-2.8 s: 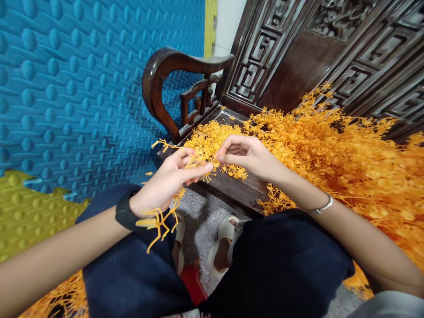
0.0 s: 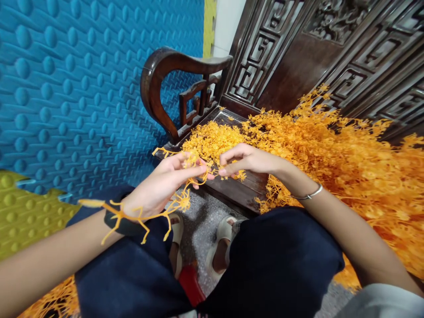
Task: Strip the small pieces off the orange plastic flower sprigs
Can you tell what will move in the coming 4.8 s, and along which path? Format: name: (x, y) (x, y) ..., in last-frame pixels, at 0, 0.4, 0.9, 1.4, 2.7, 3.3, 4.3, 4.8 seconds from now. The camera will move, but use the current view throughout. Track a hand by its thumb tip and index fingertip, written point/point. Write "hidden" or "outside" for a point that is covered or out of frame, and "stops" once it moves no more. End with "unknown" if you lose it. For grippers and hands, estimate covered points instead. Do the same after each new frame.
orange plastic flower sprig: (184, 193) (150, 180) (174, 191) (177, 194) (183, 202) (181, 198) (179, 197) (182, 180)
left hand: (213, 168)/(210, 167) (178, 141)/(179, 146) (206, 159)/(205, 168) (209, 169)/(203, 166) (219, 190)/(216, 183) (218, 174)/(210, 182) (203, 155)/(199, 161) (205, 156)/(193, 145)
right hand: (218, 176)/(227, 179) (243, 141)/(247, 144) (206, 163)/(212, 163) (209, 166)/(223, 165) (214, 187)/(209, 178) (202, 162)/(216, 161) (184, 200)/(202, 205) (185, 187)/(196, 181)

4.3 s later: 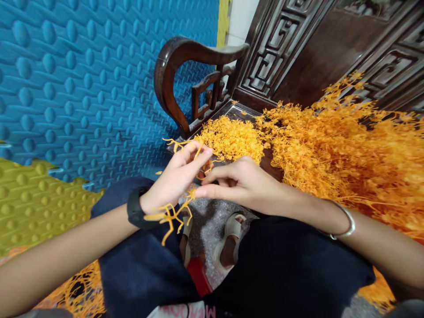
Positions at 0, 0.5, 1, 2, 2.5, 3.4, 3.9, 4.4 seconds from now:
orange plastic flower sprig: (190, 191) (193, 174) (176, 192) (180, 184) (192, 180) (200, 154) (179, 177) hidden
left hand: (215, 149)/(211, 156) (218, 150)/(205, 139) (225, 163)/(211, 168) (208, 156)/(187, 140) (200, 129)/(174, 123) (224, 158)/(236, 134) (226, 194)/(259, 143) unknown
right hand: (196, 195)/(214, 201) (197, 182)/(209, 176) (225, 167)/(228, 167) (196, 177)/(202, 193) (199, 195)/(207, 202) (254, 127)/(255, 115) (258, 129)/(259, 119) (257, 132)/(262, 122)

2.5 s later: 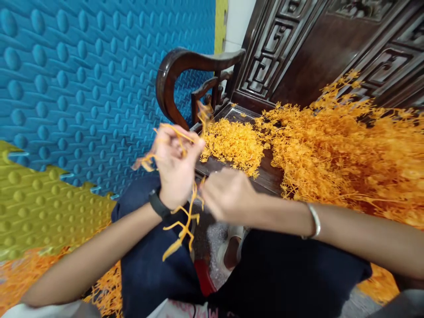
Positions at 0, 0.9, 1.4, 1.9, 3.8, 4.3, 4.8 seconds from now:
orange plastic flower sprig: (193, 181) (200, 156) (181, 178) hidden hidden hidden hidden
left hand: (200, 133)/(176, 129) (222, 159)/(233, 136) (226, 193)/(253, 144) unknown
right hand: (200, 195)/(209, 202) (253, 128)/(254, 117) (257, 130)/(257, 121) (257, 133)/(261, 123) (219, 177)/(187, 153) (262, 176)/(234, 129) (255, 195)/(242, 162)

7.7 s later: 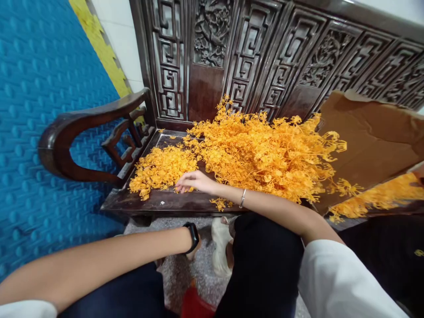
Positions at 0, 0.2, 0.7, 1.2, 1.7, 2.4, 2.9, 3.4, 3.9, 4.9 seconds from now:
orange plastic flower sprig: hidden hidden hidden (237, 144) (251, 134) (262, 127) (265, 104) (280, 50) outside (116, 249)
left hand: (205, 248)/(198, 242) (199, 255)/(198, 247) (214, 242)/(214, 233) (244, 228)/(242, 218) (231, 216)/(228, 208) (226, 190)/(230, 179) (211, 204)/(224, 191) (211, 204)/(214, 198) (213, 184)/(212, 163) (124, 204)/(142, 196)
right hand: (179, 183)/(176, 187) (204, 166)/(200, 160) (214, 165)/(222, 152) (228, 141)/(231, 141) (257, 111)/(260, 112) (276, 96)/(279, 101) (281, 75)/(282, 80) outside unknown

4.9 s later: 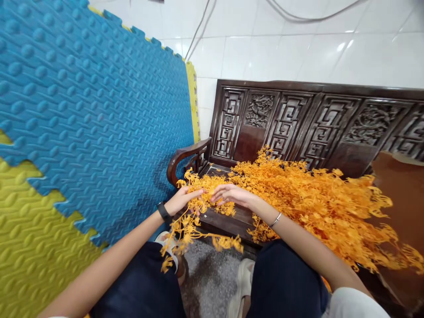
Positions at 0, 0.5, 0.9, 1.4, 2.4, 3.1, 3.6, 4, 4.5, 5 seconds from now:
orange plastic flower sprig: (192, 216) (196, 208) (197, 206) (192, 213) (192, 212) (193, 202) (183, 214) (177, 216) (179, 213) (186, 211)
left hand: (205, 191)/(208, 194) (206, 190)/(205, 193) (215, 183)/(212, 188) (209, 195)/(202, 202) (212, 198)/(207, 203) (208, 179)/(211, 181) (200, 193)/(197, 198) (187, 199)/(189, 202) (191, 201)/(194, 200) (208, 197)/(205, 201)
right hand: (220, 201)/(212, 196) (206, 192)/(207, 192) (207, 180)/(211, 184) (228, 176)/(231, 175) (211, 196)/(211, 197) (211, 174)/(210, 173) (238, 173)/(238, 172) (222, 172)/(223, 171) (219, 173)/(222, 174) (215, 175)/(216, 175)

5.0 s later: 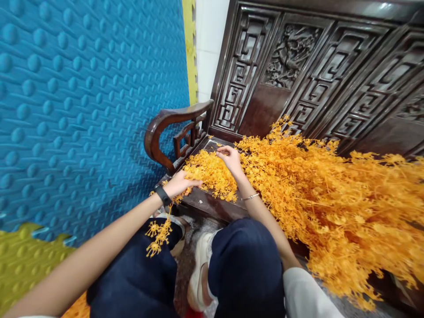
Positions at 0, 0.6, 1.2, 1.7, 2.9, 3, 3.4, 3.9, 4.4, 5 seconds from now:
orange plastic flower sprig: (174, 200) (174, 200) (172, 203) (169, 206) (169, 200) (168, 200) (165, 203) (170, 206) (165, 206) (166, 208)
left hand: (205, 182)/(200, 186) (201, 174)/(203, 182) (198, 174)/(194, 192) (198, 174)/(189, 188) (189, 179)/(181, 190) (188, 180)/(179, 191) (192, 182)/(181, 194) (202, 186)/(194, 193) (196, 190)/(186, 198) (197, 183)/(185, 194)
right hand: (216, 152)/(218, 152) (197, 159)/(195, 163) (198, 157)/(196, 162) (203, 150)/(200, 153) (255, 220)/(253, 218) (257, 219)/(254, 215) (262, 216)/(256, 207) (227, 176)/(224, 171) (197, 174)/(199, 173) (198, 166)/(199, 171)

